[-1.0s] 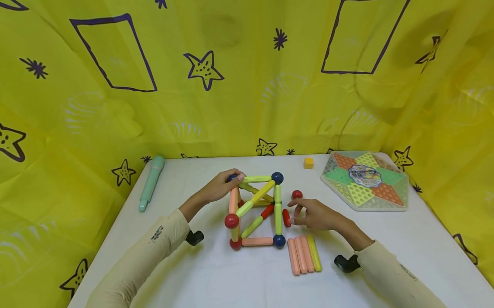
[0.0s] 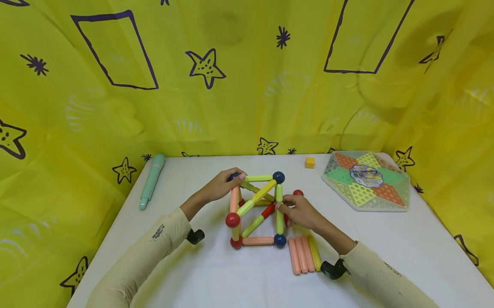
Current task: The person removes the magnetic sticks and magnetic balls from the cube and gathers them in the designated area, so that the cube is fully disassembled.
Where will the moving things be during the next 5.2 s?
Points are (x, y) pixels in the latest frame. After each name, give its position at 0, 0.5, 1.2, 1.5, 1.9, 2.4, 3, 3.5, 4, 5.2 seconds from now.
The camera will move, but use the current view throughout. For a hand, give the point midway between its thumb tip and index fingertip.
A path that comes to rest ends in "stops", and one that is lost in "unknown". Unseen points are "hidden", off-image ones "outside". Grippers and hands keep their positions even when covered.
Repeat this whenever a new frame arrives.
magnetic stick-and-ball cube frame: (256, 211) (256, 211) (256, 211) (256, 211) (256, 211) (256, 211) (256, 211) (256, 211) (256, 211) (242, 207)
long light green magnetic stick: (279, 219) (280, 219) (282, 225) (281, 226) (279, 225) (296, 214) (325, 243) (324, 251) stops
left hand: (249, 178) (249, 178) (249, 178) (250, 178) (249, 178) (249, 178) (249, 178) (249, 178) (249, 178) (234, 175)
right hand: (280, 209) (282, 206) (283, 223) (282, 236) (279, 232) (295, 222) (320, 235) (321, 244) (308, 233) (272, 202)

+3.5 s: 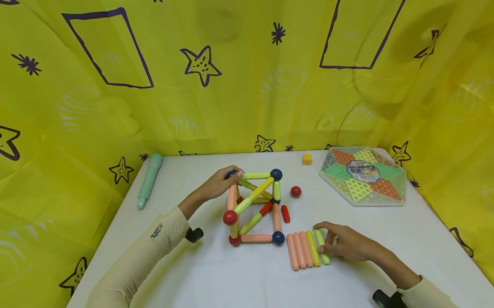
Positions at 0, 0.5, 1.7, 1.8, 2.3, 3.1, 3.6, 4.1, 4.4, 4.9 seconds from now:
magnetic stick-and-ball cube frame: (254, 209) (254, 209) (239, 205) stops
short light green magnetic stick: (276, 191) (276, 191) (276, 191) (276, 191) (259, 186) (266, 186) (290, 194) (297, 210) (294, 212) (291, 212)
left hand: (247, 176) (246, 176) (231, 173) stops
right hand: (319, 240) (306, 230) (270, 199) (268, 194) (262, 185) (267, 183) (289, 192) (297, 214) (294, 217) (288, 217)

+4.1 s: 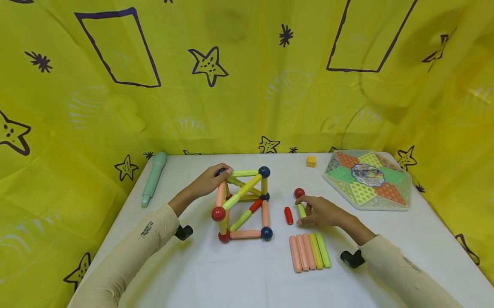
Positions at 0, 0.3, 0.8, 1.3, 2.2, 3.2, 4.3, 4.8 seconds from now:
right hand: (300, 215) (298, 219) (292, 218) (292, 219) (293, 217) (291, 210) (240, 199) (242, 203)

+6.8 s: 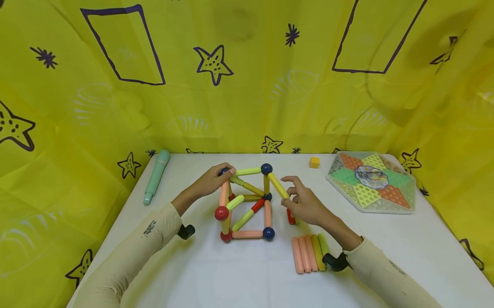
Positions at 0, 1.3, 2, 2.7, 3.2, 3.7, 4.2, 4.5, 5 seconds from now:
long yellow magnetic stick: (279, 187) (274, 176) (275, 179) (277, 179) (283, 181) (321, 213) (335, 242) (332, 245) (332, 248)
right hand: (285, 190) (273, 174) (275, 177) (276, 179) (281, 180) (319, 214) (334, 243) (334, 246) (335, 232)

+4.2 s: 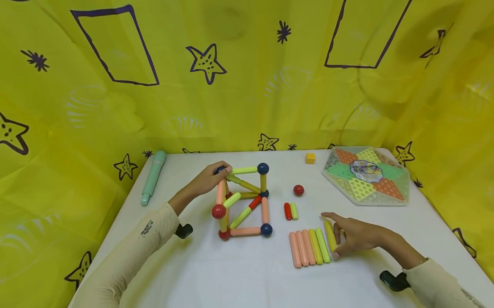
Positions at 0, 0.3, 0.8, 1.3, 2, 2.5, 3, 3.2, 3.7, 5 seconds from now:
short light green magnetic stick: (232, 199) (232, 199) (232, 199) (232, 199) (232, 202) (236, 203) (265, 202) (284, 203) (307, 208) (299, 209)
right hand: (330, 237) (331, 240) (330, 226) (255, 199) (229, 214) (231, 213) (258, 207) (277, 209) (307, 212) (300, 213)

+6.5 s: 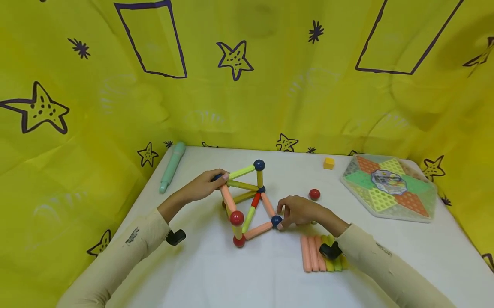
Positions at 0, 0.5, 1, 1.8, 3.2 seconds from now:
left hand: (233, 178) (229, 200) (222, 195) (245, 169) (241, 173)
right hand: (283, 223) (280, 206) (283, 190) (272, 219) (275, 216)

